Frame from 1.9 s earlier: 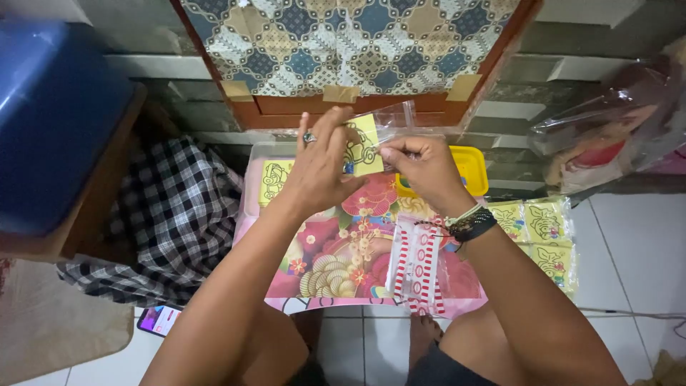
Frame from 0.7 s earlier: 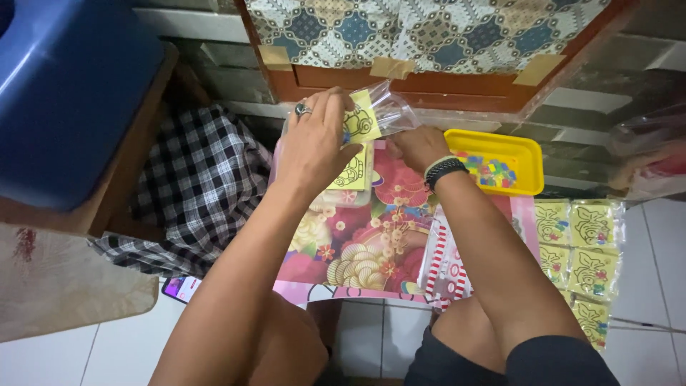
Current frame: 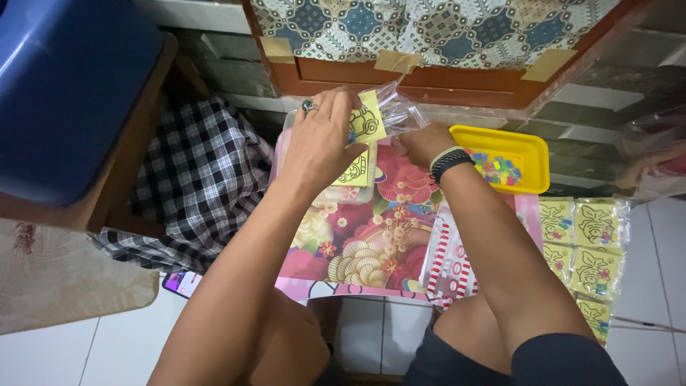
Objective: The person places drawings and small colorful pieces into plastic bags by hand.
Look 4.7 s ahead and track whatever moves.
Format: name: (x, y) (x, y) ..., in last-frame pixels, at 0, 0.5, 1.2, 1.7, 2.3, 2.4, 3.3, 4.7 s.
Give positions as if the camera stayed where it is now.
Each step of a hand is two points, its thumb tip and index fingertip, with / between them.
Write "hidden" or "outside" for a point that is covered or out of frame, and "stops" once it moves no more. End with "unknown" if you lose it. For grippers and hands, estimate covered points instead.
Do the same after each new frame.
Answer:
clear bag with yellow scooter drawing and colorful pieces: (367, 118) (366, 117) (381, 111) (434, 118) (468, 148) (469, 152) (459, 143) (453, 114)
thin wooden stick: hidden hidden (482, 92) (490, 139) hidden hidden hidden hidden
left hand: (361, 151)/(353, 112) (358, 150)/(352, 111) (369, 144)/(370, 106) (418, 153)/(428, 111) (448, 180)/(465, 139) (454, 184)/(476, 140) (446, 138)/(437, 121) (445, 118)/(410, 93)
right hand: (409, 155)/(407, 150) (418, 133)/(419, 132) (506, 97)/(506, 95) (500, 140)/(500, 137) (467, 160)/(470, 152) (466, 157)/(467, 149) (475, 152)/(480, 146) (509, 116)/(508, 121)

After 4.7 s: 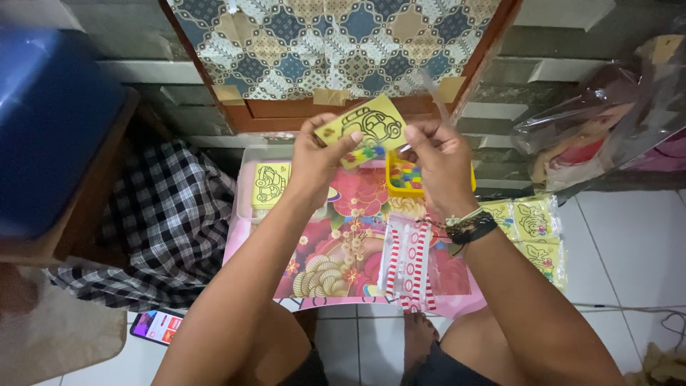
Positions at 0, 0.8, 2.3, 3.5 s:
clear bag with yellow scooter drawing and colorful pieces: (367, 131) (371, 175) (365, 169) (365, 171)
left hand: (361, 135)/(334, 118) (356, 140)/(359, 154) (356, 159)/(360, 136) (351, 161)/(352, 150)
right hand: (406, 128)/(407, 132) (400, 138)/(400, 137) (384, 160)/(386, 139) (388, 157)/(388, 152)

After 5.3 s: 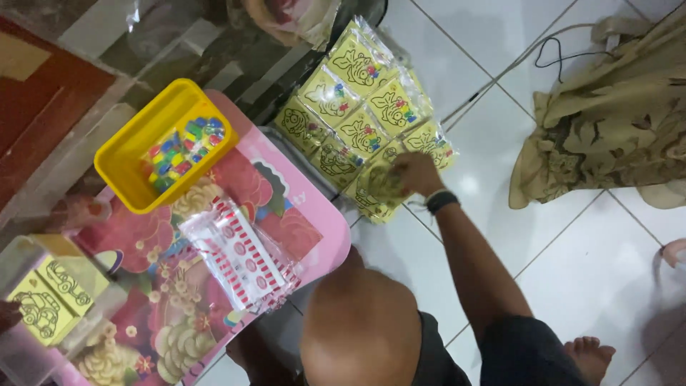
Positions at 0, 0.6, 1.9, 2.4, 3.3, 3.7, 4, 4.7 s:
clear plastic bag: hidden hidden (259, 244) (203, 246) (56, 324) (13, 327) outside outside
yellow card with car drawing: (71, 281) (71, 281) (71, 281) (71, 281) (71, 281) (71, 281) (71, 281) (85, 271)
right hand: (398, 166)/(392, 164) (378, 177)/(378, 178) (218, 215)/(214, 212) (158, 217)/(171, 212) (15, 283)/outside outside outside (121, 275)/(118, 265)

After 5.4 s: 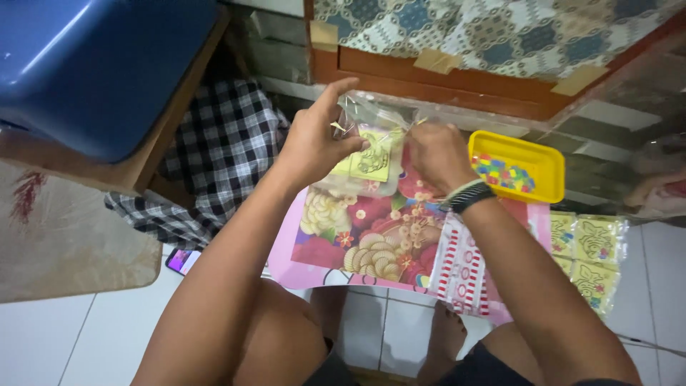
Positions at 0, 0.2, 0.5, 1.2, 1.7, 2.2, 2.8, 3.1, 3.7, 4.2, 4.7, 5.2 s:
clear plastic bag: (359, 134) (379, 127) (429, 128) (468, 151) (451, 162) (458, 168) (459, 169) (456, 174) (468, 103) (469, 111) (473, 115) (475, 114)
yellow card with car drawing: (411, 129) (454, 120) (542, 92) (556, 122) (513, 141) (457, 168) (448, 176) (447, 181) (451, 107) (452, 113) (455, 118) (459, 116)
strip of small colorful pieces: hidden hidden hidden hidden hidden hidden hidden hidden hidden hidden (512, 178) (610, 136)
left hand: (360, 145)/(355, 83) (382, 146)/(380, 71) (421, 146)/(423, 72) (479, 167)/(484, 139) (460, 165)/(462, 145) (461, 176)/(462, 146) (473, 167)/(492, 135) (483, 174)/(495, 142) (438, 120)/(432, 101) (431, 125)/(430, 107) (434, 128)/(434, 113) (438, 126)/(442, 108)
right hand: (409, 141)/(413, 147) (457, 134)/(466, 115) (576, 110)/(596, 90) (597, 135)/(599, 129) (557, 145)/(559, 138) (492, 164)/(491, 158) (488, 164)/(489, 158) (487, 165)/(488, 160) (550, 127)/(552, 132) (509, 183)/(504, 170) (523, 170)/(515, 169) (624, 123)/(634, 113)

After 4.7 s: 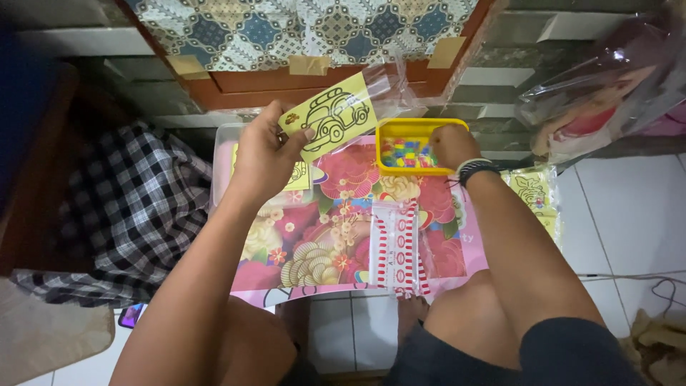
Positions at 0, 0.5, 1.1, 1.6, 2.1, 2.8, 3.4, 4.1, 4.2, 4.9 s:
clear plastic bag: (341, 109) (342, 108) (356, 137) (354, 135) (349, 134) (360, 144) (355, 134) (343, 128) (342, 126) (293, 103)
yellow card with car drawing: (329, 116) (332, 113) (345, 140) (344, 140) (337, 138) (352, 146) (348, 137) (333, 131) (331, 129) (281, 108)
strip of small colorful pieces: (431, 153) (474, 99) (408, 127) (436, 102) (410, 123) (371, 142) (354, 141) (344, 140) (342, 137) (294, 117)
left hand: (308, 131)/(304, 116) (311, 128)/(309, 110) (315, 150)/(315, 132) (319, 154)/(316, 137) (314, 150)/(308, 132) (329, 161)/(323, 142) (341, 137)/(336, 123) (331, 131)/(324, 116) (330, 128)/(323, 113) (277, 114)/(266, 101)
right hand: (437, 143)/(431, 144) (482, 84)/(487, 73) (412, 125)/(409, 123) (437, 100)/(435, 88) (411, 116)/(413, 102) (393, 136)/(399, 125) (377, 134)/(382, 123) (376, 144)/(380, 136) (382, 152)/(387, 145) (384, 130)/(377, 115)

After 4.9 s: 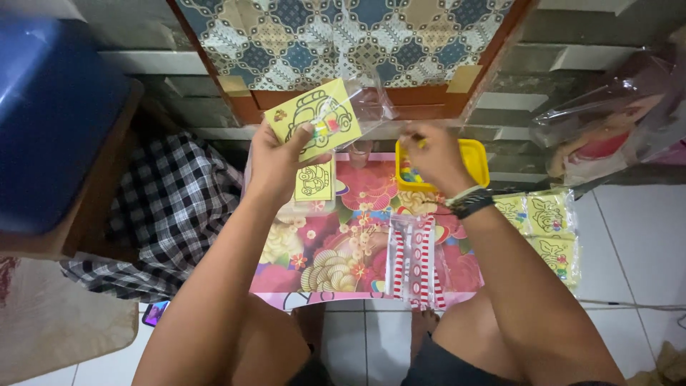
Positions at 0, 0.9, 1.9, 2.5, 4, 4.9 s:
clear plastic bag: (325, 116) (320, 115) (314, 116) (316, 114) (418, 156) (358, 123)
yellow card with car drawing: (314, 120) (311, 119) (305, 120) (307, 117) (409, 157) (350, 125)
strip of small colorful pieces: (325, 129) (321, 128) (319, 127) (320, 125) (418, 170) (347, 145)
left hand: (310, 125)/(301, 114) (304, 124)/(298, 114) (301, 124)/(294, 116) (306, 118)/(299, 110) (405, 157)/(396, 139) (349, 125)/(342, 117)
right hand: (404, 144)/(398, 131) (338, 155)/(348, 155) (366, 159)/(359, 155) (373, 141)/(371, 144) (431, 158)/(435, 152) (413, 142)/(419, 115)

